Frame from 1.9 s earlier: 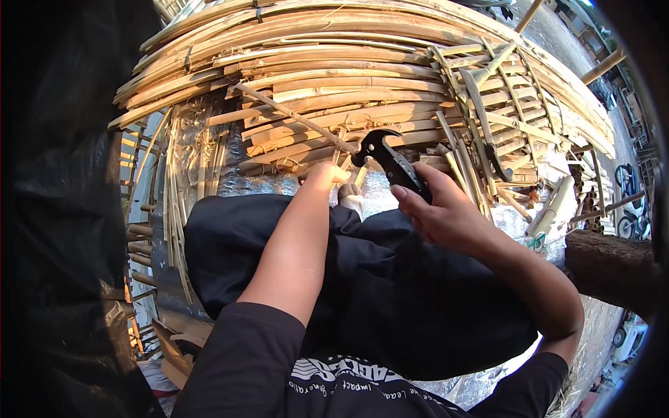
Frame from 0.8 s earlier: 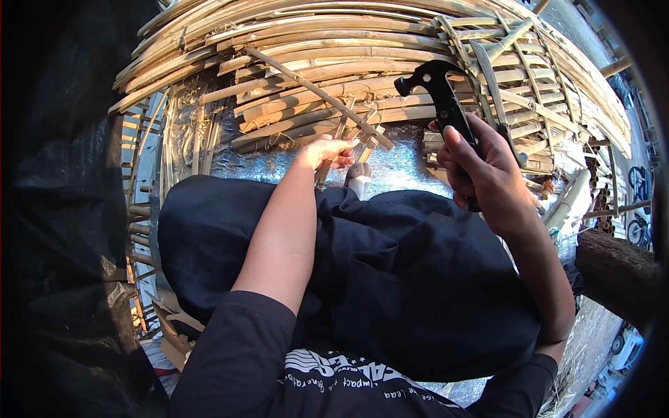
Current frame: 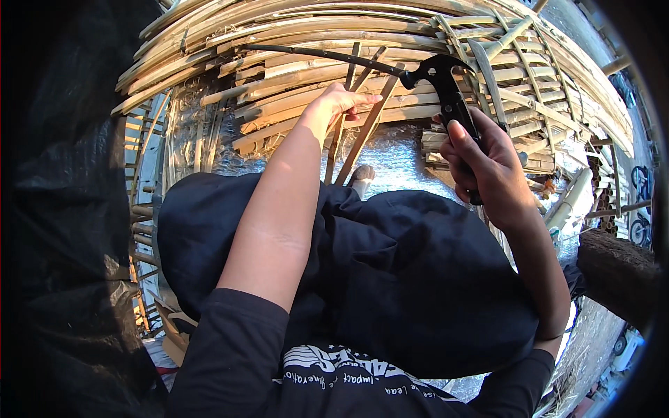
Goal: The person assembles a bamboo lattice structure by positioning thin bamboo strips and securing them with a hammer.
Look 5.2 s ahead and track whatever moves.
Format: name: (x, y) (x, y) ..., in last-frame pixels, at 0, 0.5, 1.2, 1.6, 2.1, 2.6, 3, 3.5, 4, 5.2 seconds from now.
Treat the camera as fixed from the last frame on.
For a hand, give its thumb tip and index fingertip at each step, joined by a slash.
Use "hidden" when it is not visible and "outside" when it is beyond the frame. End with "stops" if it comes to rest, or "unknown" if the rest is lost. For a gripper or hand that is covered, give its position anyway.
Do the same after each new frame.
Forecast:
black claw hammer: (454, 108) (459, 106) (493, 86) (510, 48) (453, 33) (423, 43) (427, 56) (366, 89) (413, 155) (564, 226)
nailed bamboo strip frame with three slats: (350, 63) (358, 47) (329, 17) (369, 1) (379, 23) (378, 57) (382, 71) (346, 74) (364, 63) (364, 63)
left hand: (380, 100)/(361, 99) (393, 89)/(367, 91) outside outside (421, 40)/(401, 53) (417, 71)/(398, 85) (418, 86)/(403, 96) (289, 100)/(275, 82) (188, 252)/(189, 234) (162, 115)/(160, 119)
right hand: (452, 122)/(447, 134) (458, 120)/(442, 117) (493, 99)/(465, 89) (509, 57)/(472, 45) (455, 35)/(442, 58) (426, 46)/(414, 59) (426, 65)/(422, 77) (376, 119)/(392, 124) (430, 190)/(434, 157) (555, 229)/(566, 231)

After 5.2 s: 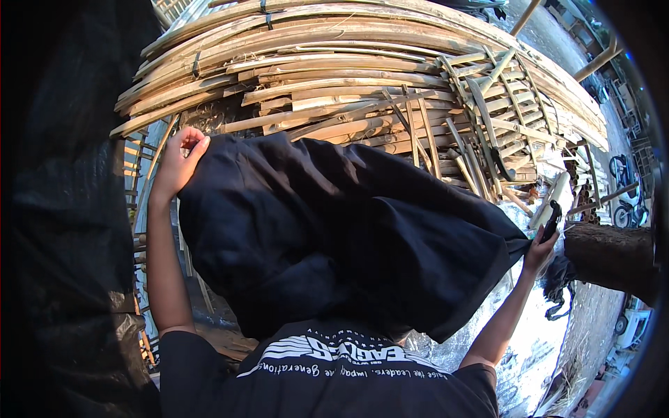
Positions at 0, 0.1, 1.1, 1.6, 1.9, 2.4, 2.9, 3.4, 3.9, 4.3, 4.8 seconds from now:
black claw hammer: (551, 223) (547, 215) (515, 301) (500, 307) (532, 231) (443, 153) (448, 156) (408, 112) (397, 117) stops
left hand: (209, 140)/(204, 144) (204, 131)/(198, 126) (342, 325)/(353, 313) (294, 219)/(308, 201) (385, 171)/(379, 166) (393, 146)/(389, 144) (366, 160)/(366, 153) (372, 122)/(368, 99) (369, 124)/(364, 91) unknown
right hand: (544, 225)/(553, 226) (540, 220)/(549, 220) (497, 295)/(514, 295) (489, 302)/(502, 302) (512, 230)/(522, 234) (435, 168)/(446, 153) (441, 163)/(455, 159) (407, 120)/(413, 127) (396, 125)/(403, 128) (393, 130)/(398, 130) (398, 127)/(401, 125)

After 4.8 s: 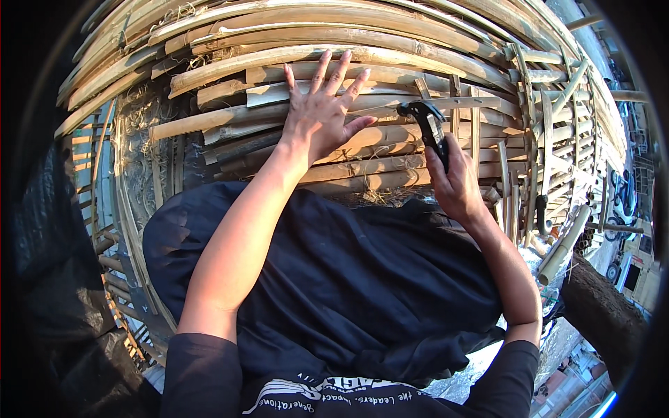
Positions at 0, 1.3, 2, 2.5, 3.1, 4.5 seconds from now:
black claw hammer: (433, 130) (462, 129) (467, 124) (453, 126) (475, 122) (481, 123)
nailed bamboo strip frame with three slats: (397, 103) (397, 103) (412, 106) (409, 105) (414, 111) (411, 115)
left hand: (374, 121)/(370, 73) (375, 118)/(374, 72) (368, 121)/(370, 94) (373, 115)/(374, 102) (375, 117)/(376, 101) (392, 113)/(389, 97)
right hand: (432, 151)/(437, 143) (433, 154)/(443, 137) (454, 143)/(462, 137) (438, 148)/(448, 138) (456, 142)/(467, 134) (460, 143)/(468, 136)

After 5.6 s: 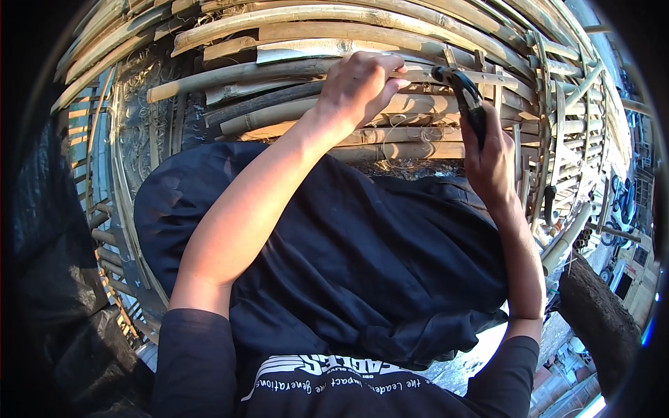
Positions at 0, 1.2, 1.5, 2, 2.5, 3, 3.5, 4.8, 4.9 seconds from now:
black claw hammer: (469, 102) (590, 135) (644, 167) hidden hidden hidden hidden (559, 396) (560, 394)
nailed bamboo strip frame with three slats: (429, 73) (496, 59) (596, 50) hidden hidden hidden hidden outside outside
left hand: (411, 81)/(405, 70) (426, 55)/(412, 33) (500, 4)/outside unknown
right hand: (465, 122)/(474, 110) (580, 141)/(567, 145) (636, 168)/(620, 170) unknown

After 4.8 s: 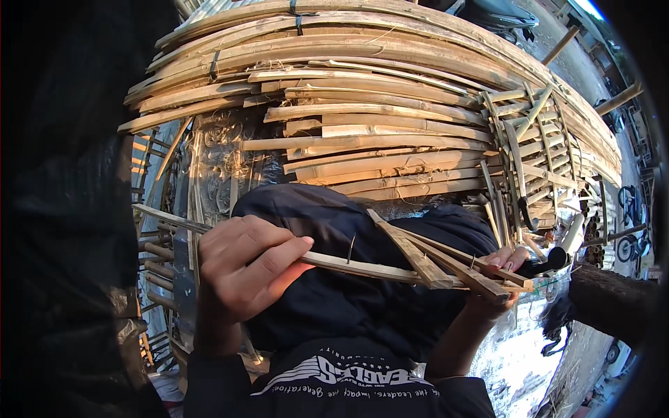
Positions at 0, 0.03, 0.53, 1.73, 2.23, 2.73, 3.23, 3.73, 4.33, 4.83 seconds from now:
black claw hammer: (538, 266) (538, 265) (539, 263) (529, 269) (529, 271) (531, 267) (532, 270) (520, 257) (511, 275) (468, 299)
nailed bamboo strip frame with three slats: (413, 272) (412, 271) (413, 270) (400, 290) (408, 289) (414, 283) (404, 274) (397, 249) (395, 237) (344, 235)
left hand: (309, 261)/(305, 240) (310, 263)/(305, 240) (367, 273)/(337, 242) (407, 316)/(402, 263) (409, 310)/(410, 278) (414, 305)/(427, 273) (410, 294)/(418, 273) (401, 268)/(410, 245) (404, 265)/(400, 205) (290, 189)/(341, 187)
right hand: (506, 302)/(508, 266) (507, 302)/(508, 267) (507, 296)/(507, 265) (502, 307)/(494, 269) (501, 306)/(493, 271) (507, 302)/(498, 270) (503, 295)/(496, 267) (489, 286)/(488, 252) (475, 294)/(482, 270) (425, 311)/(430, 287)

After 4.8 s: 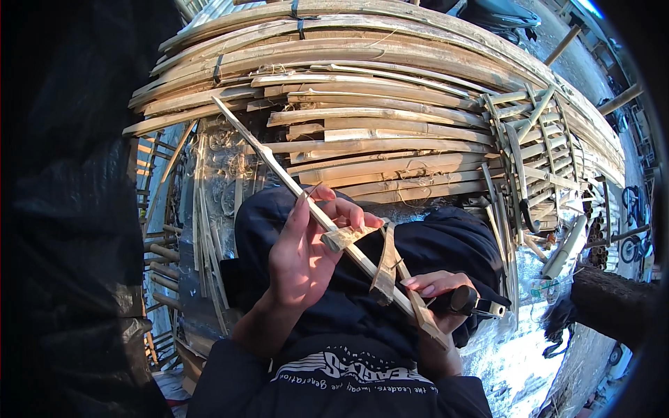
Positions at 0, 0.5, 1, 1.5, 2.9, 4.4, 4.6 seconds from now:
black claw hammer: (460, 303) (371, 300) (393, 250) (354, 222) (367, 224) (461, 319) (453, 323)
nailed bamboo strip frame with three slats: (341, 240) (279, 238) (237, 249) (231, 238) (216, 252) (408, 248) (397, 255)
left hand: (290, 197)/(337, 195) (271, 213)/(272, 212) (225, 240)/(225, 223) (215, 228)/(214, 212) (158, 214)/(196, 214) (366, 330)/(381, 304) (395, 360)/(407, 337)
right hand: (418, 314)/(424, 290) (320, 318)/(340, 294) (348, 265)/(363, 244) (330, 260)/(335, 217) (361, 239)/(371, 214) (456, 333)/(467, 320) (449, 337)/(462, 323)

